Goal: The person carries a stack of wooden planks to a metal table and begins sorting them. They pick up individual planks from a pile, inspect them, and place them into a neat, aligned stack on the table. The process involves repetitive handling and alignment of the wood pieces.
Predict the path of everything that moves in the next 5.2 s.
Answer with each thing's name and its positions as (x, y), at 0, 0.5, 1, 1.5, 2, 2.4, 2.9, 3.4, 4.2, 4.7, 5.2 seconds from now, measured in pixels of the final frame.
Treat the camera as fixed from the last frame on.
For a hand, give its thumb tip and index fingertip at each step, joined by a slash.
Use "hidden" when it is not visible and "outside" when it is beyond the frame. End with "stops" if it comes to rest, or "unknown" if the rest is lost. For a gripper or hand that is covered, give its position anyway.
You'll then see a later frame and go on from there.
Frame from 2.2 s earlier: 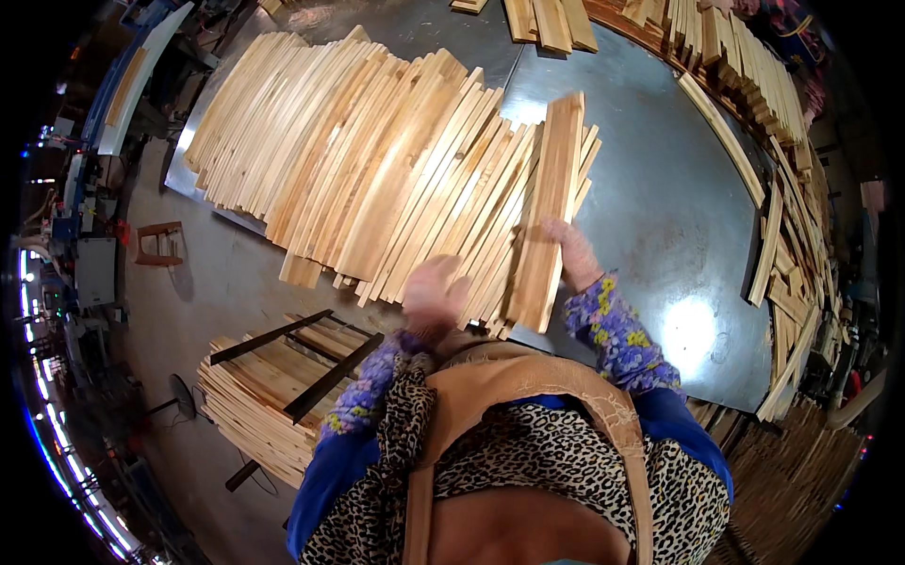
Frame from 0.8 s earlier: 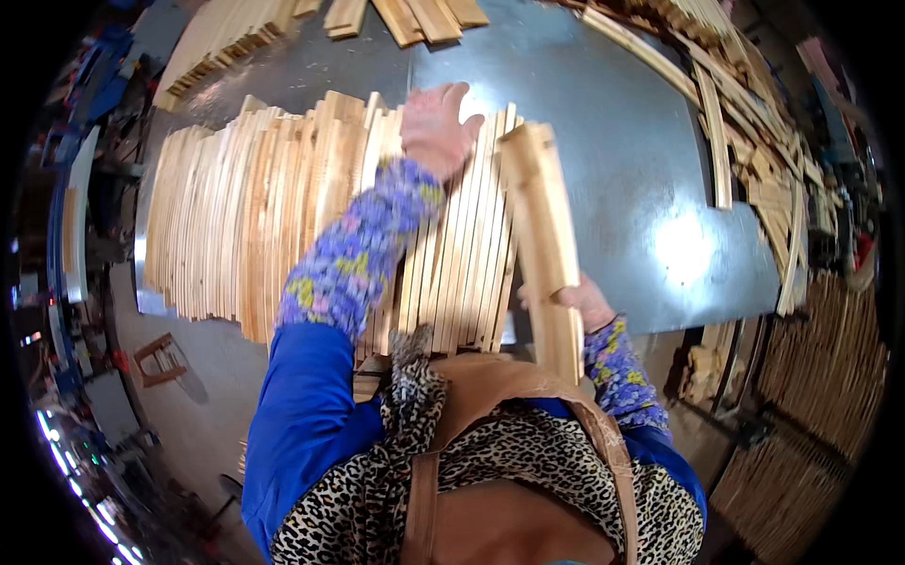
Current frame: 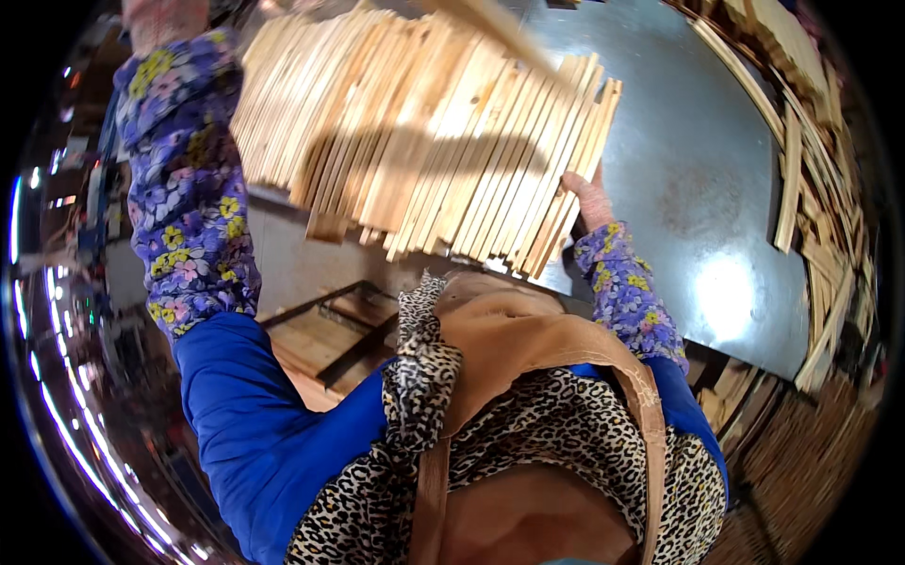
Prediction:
bundle of wooden planks: (580, 177) (465, 231) (239, 471) hidden hidden hidden hidden hidden hidden hidden hidden
pale wooden plank: (789, 177) (789, 177) (789, 177) (789, 177) (789, 177) (848, 186) (801, 197) (788, 176) (760, 222) (726, 153) (741, 167)
pair of wooden planks: hidden hidden hidden hidden hidden hidden hidden (833, 150) (781, 177) (766, 154) (737, 163)
right hand: (560, 178)/(581, 149) (502, 184)/(475, 164) (293, 498)/(264, 451) (438, 435)/(435, 394) (740, 282)/(745, 256) (825, 239)/(838, 237) unknown

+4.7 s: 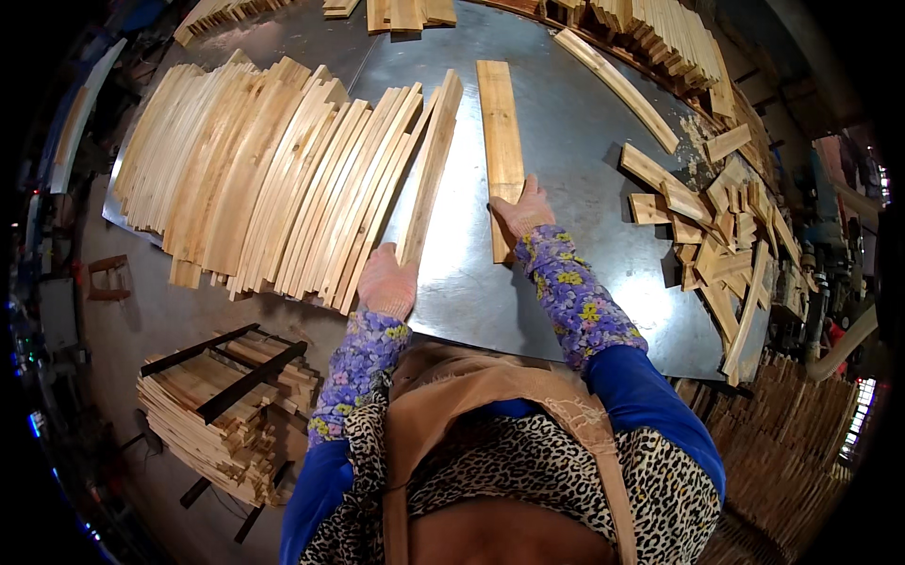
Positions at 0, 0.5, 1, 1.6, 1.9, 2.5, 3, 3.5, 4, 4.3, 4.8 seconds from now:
pale wooden plank: (431, 169) (414, 180) hidden hidden hidden hidden hidden hidden hidden hidden hidden
pair of wooden planks: (501, 155) (440, 176) hidden hidden hidden hidden hidden hidden hidden hidden hidden
pale wooden plank: (618, 88) (618, 88) (618, 88) (624, 131) (532, 202) (428, 197) hidden hidden hidden hidden hidden
pale wooden plank: hidden hidden hidden hidden (666, 263) (666, 263) (666, 263) (639, 286) (487, 263) (475, 189) hidden
wide knotty wooden plank: hidden hidden hidden hidden hidden (678, 276) (699, 259) (668, 250) (659, 258) (599, 218) (428, 174)
left hand: (415, 265)/(391, 248) (422, 269)/(406, 240) (411, 254)/(397, 225) (417, 257)/(397, 225) (476, 235)/(453, 226) (380, 269)/(368, 248) (513, 232)/(494, 201) (611, 300)/(593, 266) (487, 270)/(466, 262) (455, 238)/(442, 236) (424, 246)/(396, 218)
right hand: (498, 204)/(534, 178) (427, 268)/(439, 246) (593, 139)/(601, 121) (643, 198)/(655, 180) (519, 268)/(513, 271) (622, 273)/(630, 262) (666, 276)/(669, 275) (664, 252)/(658, 258) (660, 271)/(652, 252) (592, 240)/(590, 232) (408, 249)/(412, 224)

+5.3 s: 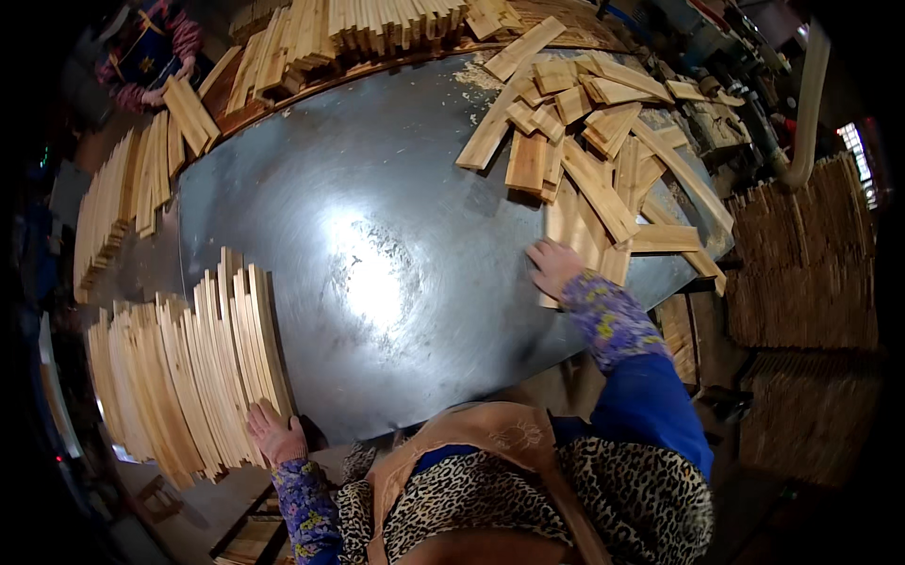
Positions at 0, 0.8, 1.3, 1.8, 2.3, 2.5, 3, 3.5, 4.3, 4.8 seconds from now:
wide knotty wooden plank: hidden (560, 64) (434, 193) (286, 387) (286, 387) (286, 387) (271, 360) (252, 369) hidden hidden
reddish wooden plank: hidden hidden (475, 176) (367, 247) (336, 299) (340, 299) (381, 274) hidden hidden hidden
pale wooden plank: hidden hidden hidden (417, 230) (350, 312) (329, 321) (351, 313) (354, 316) hidden hidden
pale wooden plank: hidden hidden hidden hidden (381, 234) (381, 234) (381, 234) (381, 234) (381, 234) (312, 322)
left hand: (293, 420)/(259, 400) (542, 88)/(523, 96) (435, 300)/(452, 306) (404, 357)/(359, 333) (340, 381)/(349, 355) (351, 385)/(365, 367) (323, 414)/(297, 391) (300, 416)/(274, 397) (244, 411)/(228, 404) (216, 397)/(191, 393)
right hand: (535, 274)/(531, 249) (563, 121)/(580, 140) (515, 258)/(525, 238) (422, 306)/(440, 254) (408, 336)/(387, 297) (356, 335)/(359, 324) (372, 341)/(398, 308) (320, 389)/(322, 368) (322, 390)/(323, 358) (315, 364)/(320, 330)

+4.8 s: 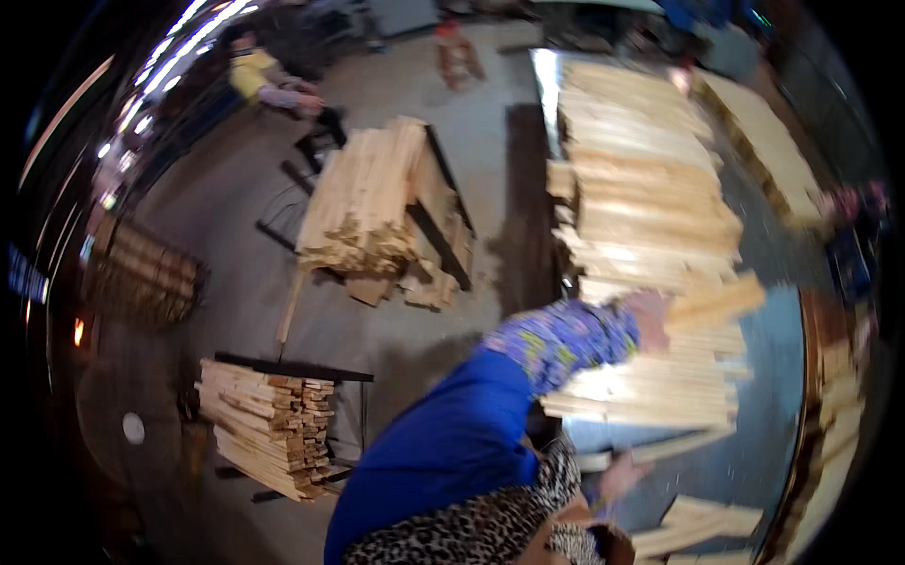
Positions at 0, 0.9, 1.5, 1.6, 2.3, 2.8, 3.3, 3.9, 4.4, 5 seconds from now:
pale wooden plank: (686, 534) (682, 537) (711, 480) (704, 464) hidden hidden hidden hidden hidden hidden
pale wooden plank: (730, 523) (730, 523) (725, 514) (725, 515) (696, 449) hidden hidden hidden hidden hidden
knotty wooden plank: (708, 564) (708, 564) (708, 564) (708, 564) (708, 564) (671, 525) (684, 521) (668, 523) (669, 527) (660, 531)
orange-tinted wooden plank: outside outside outside outside outside outside (681, 530) (665, 537) (667, 537) (656, 542)
pale wooden plank: outside outside outside outside outside outside outside outside (663, 540) (651, 545)
left hand: (662, 342)/(665, 292) (710, 384)/(701, 389) (616, 446)/(627, 431) (604, 424)/(623, 409) (610, 435)/(639, 413) (642, 533)/(640, 527) (618, 529)/(636, 506) (640, 527)/(620, 532) (648, 525)/(621, 548) (626, 539)/(614, 536)
right hand: (635, 445)/(653, 448) (612, 531)/(630, 550) (697, 494)/(703, 515) (694, 495)/(700, 514) (684, 522)/(700, 531) (645, 561)/outside (627, 550)/(646, 551) outside outside outside

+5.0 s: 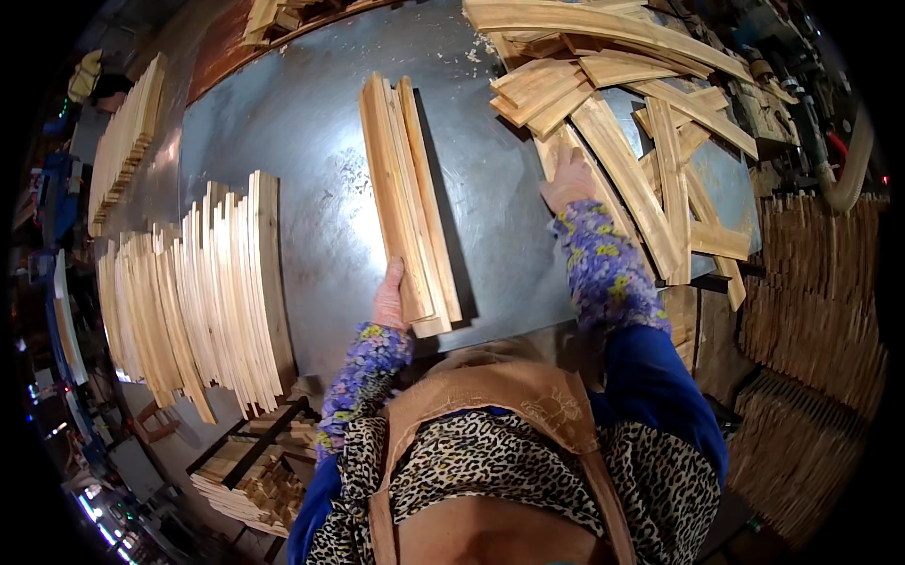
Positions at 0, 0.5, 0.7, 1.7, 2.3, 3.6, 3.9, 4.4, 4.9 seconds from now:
knotty wooden plank: (393, 205) (273, 266) hidden hidden hidden hidden hidden hidden hidden
orange-tinted wooden plank: (406, 205) (280, 265) hidden hidden hidden hidden hidden hidden hidden
pale wooden plank: (417, 205) (293, 260) hidden hidden hidden hidden hidden hidden hidden
tan wooden plank: (431, 201) (276, 277) hidden hidden hidden hidden hidden hidden hidden
tan wooden plank: (591, 191) (448, 224) (389, 241) (302, 247) hidden hidden hidden hidden hidden
long wooden plank: (566, 20) (566, 20) (566, 20) (330, 138) (293, 259) hidden hidden hidden hidden
tan wooden plank: hidden hidden hidden hidden hidden (418, 227) (378, 253) (405, 232) (398, 244)
pale wooden plank: hidden hidden hidden hidden hidden hidden (351, 255) (368, 276) (405, 201)
left hand: (396, 259)/(416, 260) (309, 365)/(278, 352) (315, 348)/(284, 335) (318, 333)/(289, 313) (313, 329)/(288, 311) (400, 333)/(401, 312) (343, 306)/(390, 294) (364, 312)/(382, 289) (378, 339)/(350, 310)
right hand: (540, 179)/(562, 143) (470, 294)/(460, 269) (392, 330)/(404, 296) (380, 126)/(389, 114) (349, 295)/(345, 284) (439, 245)/(424, 239) (375, 237)/(375, 243) (399, 233)/(412, 220) (394, 246)/(400, 233)

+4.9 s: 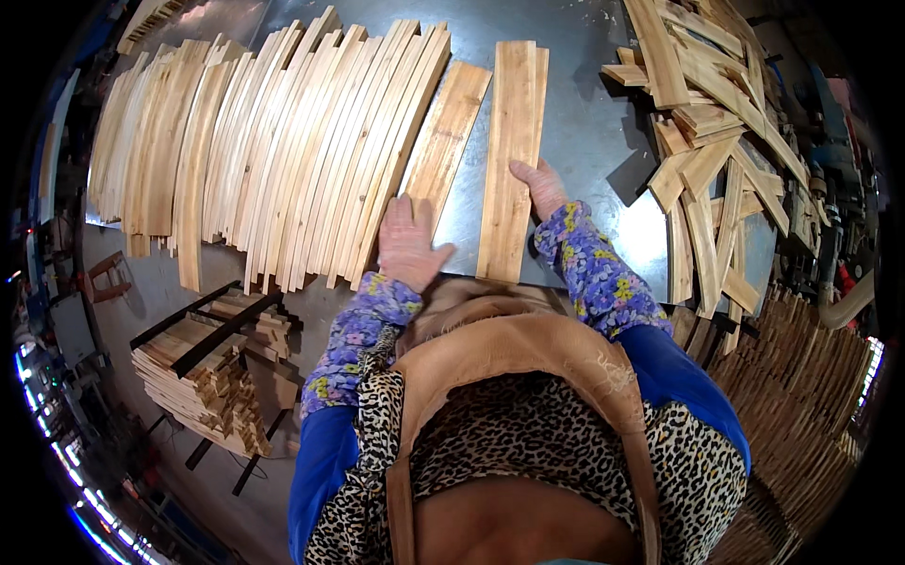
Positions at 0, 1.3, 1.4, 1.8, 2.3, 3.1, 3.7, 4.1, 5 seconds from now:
tan wooden plank: (509, 162) (447, 130) (445, 128) (448, 119) (391, 56) hidden hidden hidden hidden
pale wooden plank: (537, 127) (458, 132) (456, 130) (457, 121) (400, 60) hidden hidden hidden hidden
knotty wooden plank: (653, 49) (615, 27) (616, 30) (592, 41) (427, 133) hidden hidden hidden hidden
pair of wooden planks: hidden hidden hidden (681, 81) (681, 81) (681, 81) (660, 84) (525, 141) (451, 123)
pair of wooden planks: hidden hidden hidden (708, 109) (708, 109) (734, 175) (711, 144) (547, 143) (480, 141)
left hand: (452, 248)/(437, 205) (432, 217)/(409, 181) (432, 218)/(409, 182) (432, 208)/(408, 172) (361, 181)/(331, 149) (617, 139)/(623, 105) (587, 111)/(587, 101) (512, 221)/(509, 218) (431, 245)/(416, 214)
right hand: (511, 161)/(510, 154) (607, 43)/(633, 38) (611, 63)/(640, 59) (579, 65)/(595, 62) (405, 210)/(411, 175) (680, 233)/(691, 219) (656, 216)/(665, 191) (523, 209)/(525, 187) (539, 194)/(536, 186)

